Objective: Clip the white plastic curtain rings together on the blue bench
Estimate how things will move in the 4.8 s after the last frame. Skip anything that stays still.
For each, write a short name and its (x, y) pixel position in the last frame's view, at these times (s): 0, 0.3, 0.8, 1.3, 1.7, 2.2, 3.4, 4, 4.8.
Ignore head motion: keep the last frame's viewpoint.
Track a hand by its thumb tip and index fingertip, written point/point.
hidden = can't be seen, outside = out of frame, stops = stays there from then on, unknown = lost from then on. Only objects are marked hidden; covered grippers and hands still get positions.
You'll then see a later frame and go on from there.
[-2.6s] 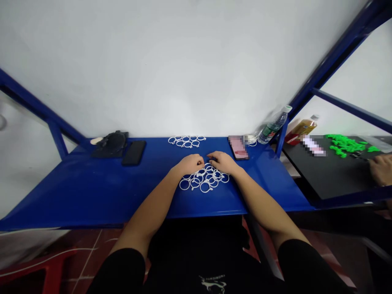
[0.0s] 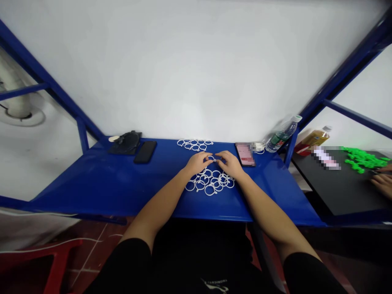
white plastic curtain ring: (211, 159) (211, 157) (210, 149) stops
white plastic curtain ring: hidden hidden hidden hidden (207, 170) (211, 162) (211, 161) (188, 147) (179, 146)
left hand: (212, 161)/(213, 156) (215, 165)/(216, 162) (217, 164)/(216, 159) (212, 165)/(212, 163) (208, 169)/(210, 166) (210, 158)/(213, 155) (208, 159)/(211, 160) (190, 146)/(194, 144) (181, 147)/(179, 143)
right hand: (218, 161)/(215, 156) (217, 161)/(214, 159) (218, 159)/(214, 159) (217, 162)/(214, 161) (216, 163)/(213, 162) (214, 163)/(212, 163) (215, 161)/(215, 165) (216, 161)/(214, 157) (215, 163)/(212, 160)

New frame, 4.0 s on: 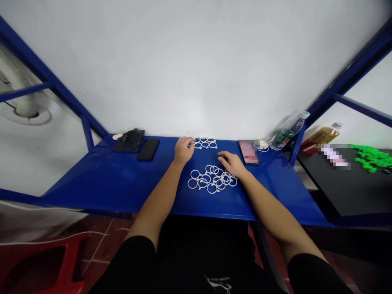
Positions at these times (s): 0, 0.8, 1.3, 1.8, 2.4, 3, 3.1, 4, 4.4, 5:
white plastic curtain ring: (190, 145) (181, 143) stops
white plastic curtain ring: (195, 174) (195, 174) (195, 174) (195, 174) (211, 161) (216, 161) (217, 162) (174, 141) stops
left hand: (192, 143)/(196, 141) (183, 144)/(181, 141) (185, 146)/(186, 143) (199, 170)/(198, 162) (210, 157)/(211, 158) (216, 161)/(216, 163) (216, 162)/(217, 164) (176, 143)/(175, 141) (185, 143)/(184, 145) (210, 165)/(209, 165)
right hand: (219, 158)/(217, 154) (217, 160)/(215, 158) (217, 161)/(214, 159) (217, 161)/(215, 159) (216, 161)/(214, 160) (221, 161)/(218, 162) (221, 162)/(219, 164) (219, 160)/(214, 155) (219, 160)/(214, 157) (215, 165)/(212, 161)

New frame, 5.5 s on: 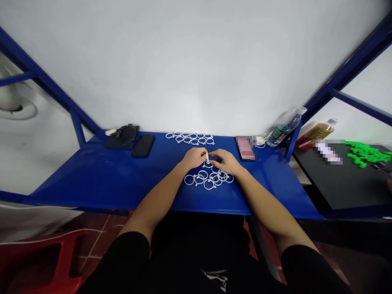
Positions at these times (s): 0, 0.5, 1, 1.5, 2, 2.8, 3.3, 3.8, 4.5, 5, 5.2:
white plastic curtain ring: (207, 158) (213, 153) (214, 154) (214, 155) (215, 156) (172, 140) stops
white plastic curtain ring: hidden (208, 164) (208, 164) (208, 164) (208, 164) (208, 164) (208, 165) (209, 155) (213, 157) (215, 157) (214, 153)
left hand: (206, 154)/(208, 156) (212, 154)/(214, 154) (214, 156)/(214, 158) (215, 157)/(215, 159) (215, 160)/(215, 161) (177, 139)/(177, 140) (209, 163)/(208, 163) (210, 151)/(211, 151) (212, 154)/(207, 161) (213, 155)/(208, 162) (212, 153)/(207, 159)
right hand: (211, 162)/(208, 156) (216, 154)/(213, 153) (218, 154)/(214, 156) (219, 156)/(214, 157) (220, 156)/(216, 158) (216, 155)/(212, 149) (213, 162)/(209, 162) (212, 158)/(209, 155) (217, 157)/(214, 158) (219, 158)/(215, 160) (218, 156)/(212, 153)

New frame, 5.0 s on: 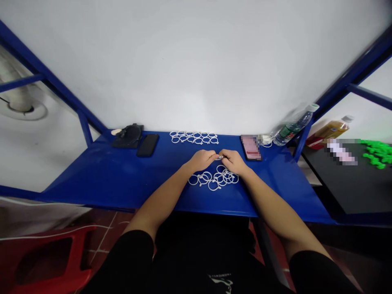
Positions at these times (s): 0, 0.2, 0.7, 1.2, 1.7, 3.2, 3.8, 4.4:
white plastic curtain ring: (219, 157) (219, 153) (178, 146) stops
white plastic curtain ring: (207, 176) (207, 176) (207, 176) (207, 176) (211, 165) (216, 159) (197, 152) (187, 145)
left hand: (218, 155)/(213, 162) (217, 153)/(211, 159) (182, 149)/(176, 148) (202, 162)/(198, 158) (208, 162)/(208, 163) (217, 160)/(215, 162) (203, 154)/(201, 153) (195, 150)/(191, 145)
right hand: (223, 158)/(219, 160) (223, 156)/(217, 153) (220, 158)/(214, 154) (219, 158)/(214, 156) (218, 158)/(215, 155) (222, 158)/(216, 160) (219, 159)/(213, 153) (218, 160)/(213, 155)

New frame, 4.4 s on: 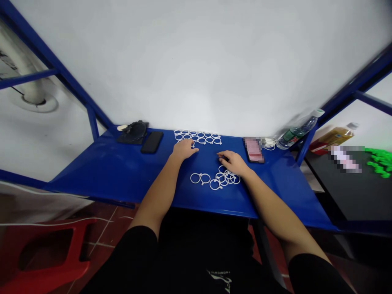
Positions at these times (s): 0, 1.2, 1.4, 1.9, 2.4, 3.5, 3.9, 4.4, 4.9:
white plastic curtain ring: (195, 178) (195, 178) (195, 178) (195, 178) (205, 164) (219, 155) (198, 146) stops
white plastic curtain ring: (214, 185) (214, 185) (214, 185) (214, 185) (214, 185) (214, 185) (214, 185) (214, 185) (219, 175)
left hand: (198, 149)/(194, 144) (199, 148)/(195, 144) (199, 149)/(195, 144) (202, 170)/(203, 161) (207, 160)/(205, 161) (218, 157)/(218, 158) (200, 151)/(200, 146) (200, 148)/(196, 147) (212, 170)/(210, 163)
right hand: (221, 159)/(216, 154) (220, 160)/(215, 155) (220, 160)/(215, 155) (220, 160)/(215, 156) (220, 160)/(216, 155) (225, 157)/(220, 156) (223, 156)/(219, 150) (210, 177)/(207, 166) (217, 167)/(216, 167)

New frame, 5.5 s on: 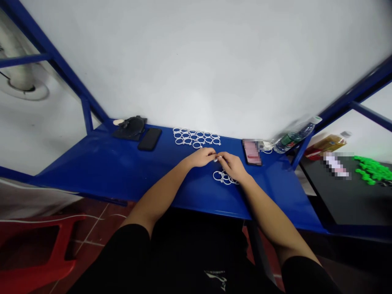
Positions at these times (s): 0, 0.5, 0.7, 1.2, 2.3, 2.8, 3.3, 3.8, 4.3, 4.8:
white plastic curtain ring: (216, 158) (218, 159) (219, 162) (222, 156) (220, 156) (208, 148) (206, 147) stops
left hand: (216, 155)/(214, 159) (218, 155)/(216, 159) (220, 157)/(217, 161) (220, 156)/(219, 159) (217, 157)/(217, 158) (207, 150)/(209, 150) (205, 147)/(208, 145) (208, 151)/(207, 149) (207, 147)/(207, 145) (207, 143)/(208, 141)
right hand: (219, 157)/(215, 158) (222, 156)/(220, 157) (223, 157)/(221, 161) (224, 159)/(221, 159) (224, 157)/(218, 155) (223, 156)/(219, 147) (224, 156)/(221, 150) (212, 175)/(213, 173) (221, 169)/(214, 169) (219, 165)/(217, 167)

